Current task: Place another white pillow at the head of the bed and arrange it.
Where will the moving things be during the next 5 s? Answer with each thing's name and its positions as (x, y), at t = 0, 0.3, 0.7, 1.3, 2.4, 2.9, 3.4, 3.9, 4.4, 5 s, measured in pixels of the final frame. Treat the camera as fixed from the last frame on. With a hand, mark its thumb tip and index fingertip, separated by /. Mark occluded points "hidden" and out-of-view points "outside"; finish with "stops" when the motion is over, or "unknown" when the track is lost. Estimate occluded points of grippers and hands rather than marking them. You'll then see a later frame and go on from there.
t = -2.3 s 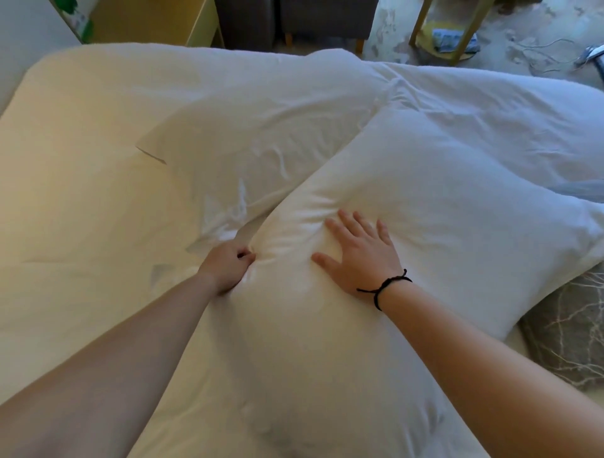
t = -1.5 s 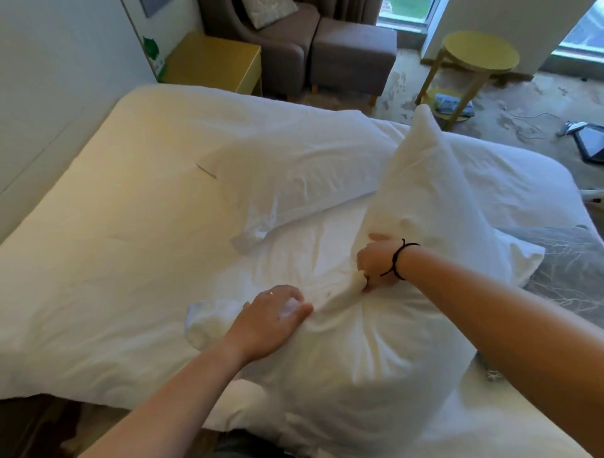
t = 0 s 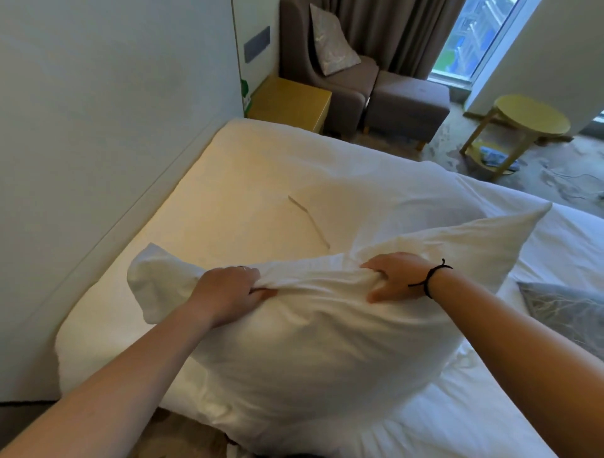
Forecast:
large white pillow: (344, 330) (338, 324) (322, 299) (219, 226) (179, 186) (158, 190) stops
small white pillow: (387, 208) (387, 208) (387, 208) (387, 208) (387, 208) (387, 208) (387, 208) (394, 210) (331, 253) (332, 264)
left hand: (275, 288)/(247, 291) (268, 276)/(248, 276) (226, 237)/(209, 254) (31, 124)/(20, 154) (28, 171)/(18, 182) (186, 212)/(189, 195) (271, 254)/(270, 248) (276, 256)/(277, 254) (270, 253)/(267, 242) (269, 223)/(262, 224)
right hand: (365, 298)/(365, 270) (362, 259)/(376, 266) (339, 215)/(344, 224) (185, 79)/(197, 89) (97, 167)/(130, 149) (222, 231)/(241, 222) (332, 257)/(359, 237) (350, 248)/(351, 250) (252, 293)/(260, 297) (301, 227)/(305, 220)

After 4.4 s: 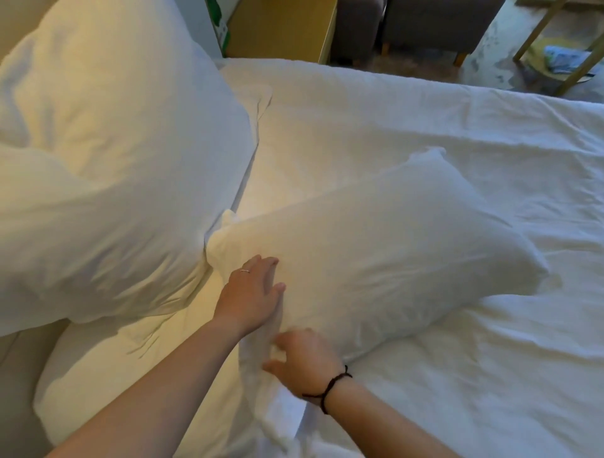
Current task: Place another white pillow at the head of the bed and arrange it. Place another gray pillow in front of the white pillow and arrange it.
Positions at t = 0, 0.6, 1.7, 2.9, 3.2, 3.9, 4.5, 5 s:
small white pillow: (373, 260) (368, 258) (396, 325) (235, 182) (233, 182) (238, 200) stops
left hand: (282, 280)/(276, 259) (275, 222)/(267, 220) (298, 349)/(260, 334) (138, 270)/(131, 260) (117, 278)/(128, 292) (130, 299)/(100, 258) (505, 411)/(489, 390) outside
right hand: (263, 358)/(276, 355) (323, 224)/(327, 208) (394, 286)/(389, 262) (171, 236)/(210, 197) (142, 267)/(203, 217) (158, 289)/(201, 248) (556, 421)/(567, 392) outside

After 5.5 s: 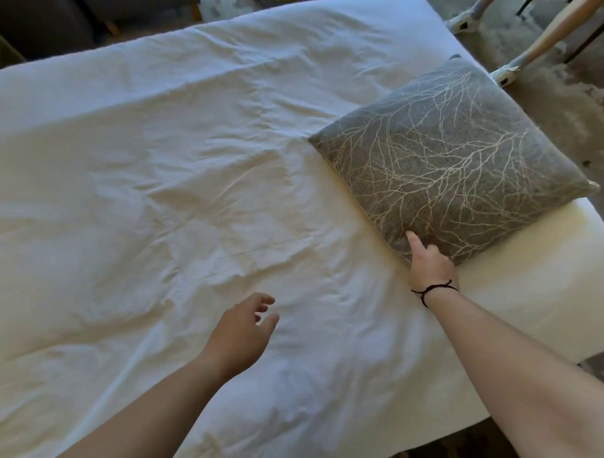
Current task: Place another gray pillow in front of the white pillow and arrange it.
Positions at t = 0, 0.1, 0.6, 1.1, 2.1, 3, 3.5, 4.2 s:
gray branch-patterned pillow: (451, 161) (452, 161) (376, 242) (178, 327) outside outside outside outside
left hand: (276, 312)/(275, 300) (271, 310)/(271, 299) (198, 307)/(208, 306) outside unknown
right hand: (425, 267)/(412, 232) (430, 259)/(415, 234) (242, 305)/(235, 287) outside outside outside outside unknown

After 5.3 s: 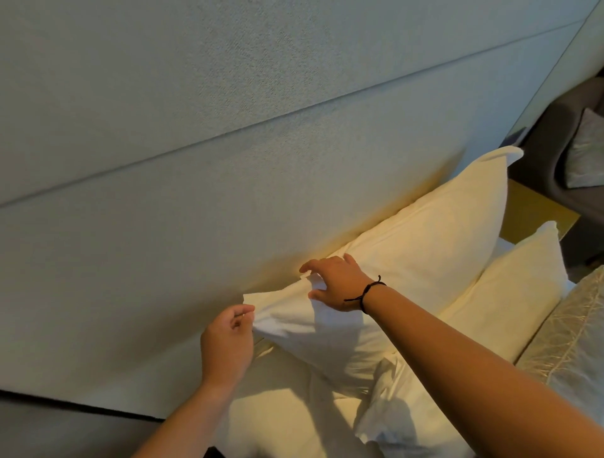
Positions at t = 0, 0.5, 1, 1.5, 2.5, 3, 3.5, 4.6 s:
large white pillow: (401, 269) (393, 280) (394, 275) (392, 273) (381, 272) (408, 263) (428, 249) (417, 245)
left hand: (246, 314)/(254, 310) (347, 277)/(332, 264) (352, 251)/(336, 266) (348, 248)/(341, 257) (320, 254)/(320, 256) (401, 231)/(395, 214) (459, 173)/(464, 170) (496, 162)/(475, 151)
right hand: (308, 291)/(302, 269) (392, 248)/(373, 239) (395, 233)/(399, 236) (395, 232)/(407, 212) (391, 259)/(414, 241) (443, 244)/(464, 237) (480, 219)/(499, 220) (468, 234)/(490, 230)

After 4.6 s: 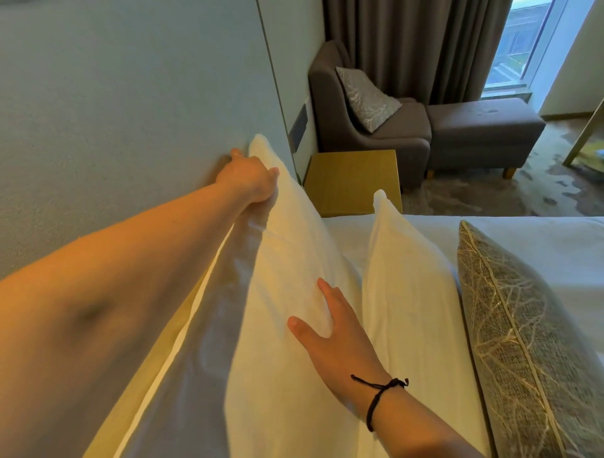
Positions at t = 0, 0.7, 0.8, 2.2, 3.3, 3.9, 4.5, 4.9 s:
large white pillow: (269, 330) (251, 419) (237, 419) outside stops
small white pillow: (415, 326) (415, 326) (415, 326) outside outside outside outside outside
gray branch-patterned pillow: (528, 349) (528, 349) (528, 349) (528, 349) (528, 349) (528, 349) (528, 349) (550, 428)
left hand: (275, 166)/(247, 165) (188, 408)/(175, 419) (162, 393)/(159, 393) outside outside outside outside outside
right hand: (294, 318)/(323, 273) (252, 427)/(308, 364) outside/(277, 383) outside (409, 331)/(374, 329) (392, 343)/(393, 333) outside/(450, 377) outside

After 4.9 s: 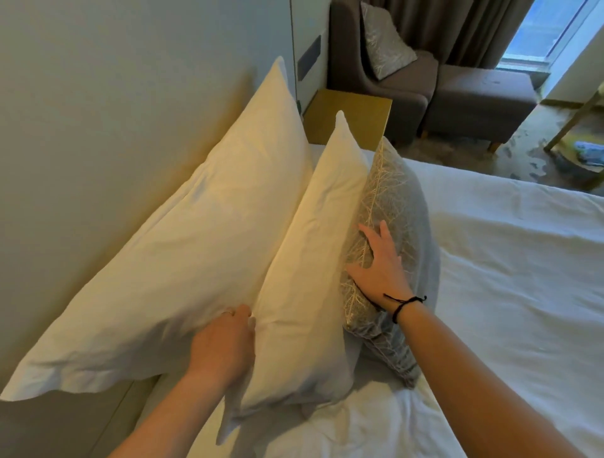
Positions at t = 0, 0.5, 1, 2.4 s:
small white pillow: (307, 279) (321, 251) (321, 251) (286, 284)
gray branch-patterned pillow: (392, 255) (393, 258) (364, 243) (371, 243)
left hand: (254, 321)/(251, 318) (382, 275)/(355, 287) (350, 253)/(318, 275) (219, 398)/(189, 412)
right hand: (344, 264)/(357, 225) (416, 256)/(437, 252) (371, 236)/(382, 242) (309, 300)/(358, 262)

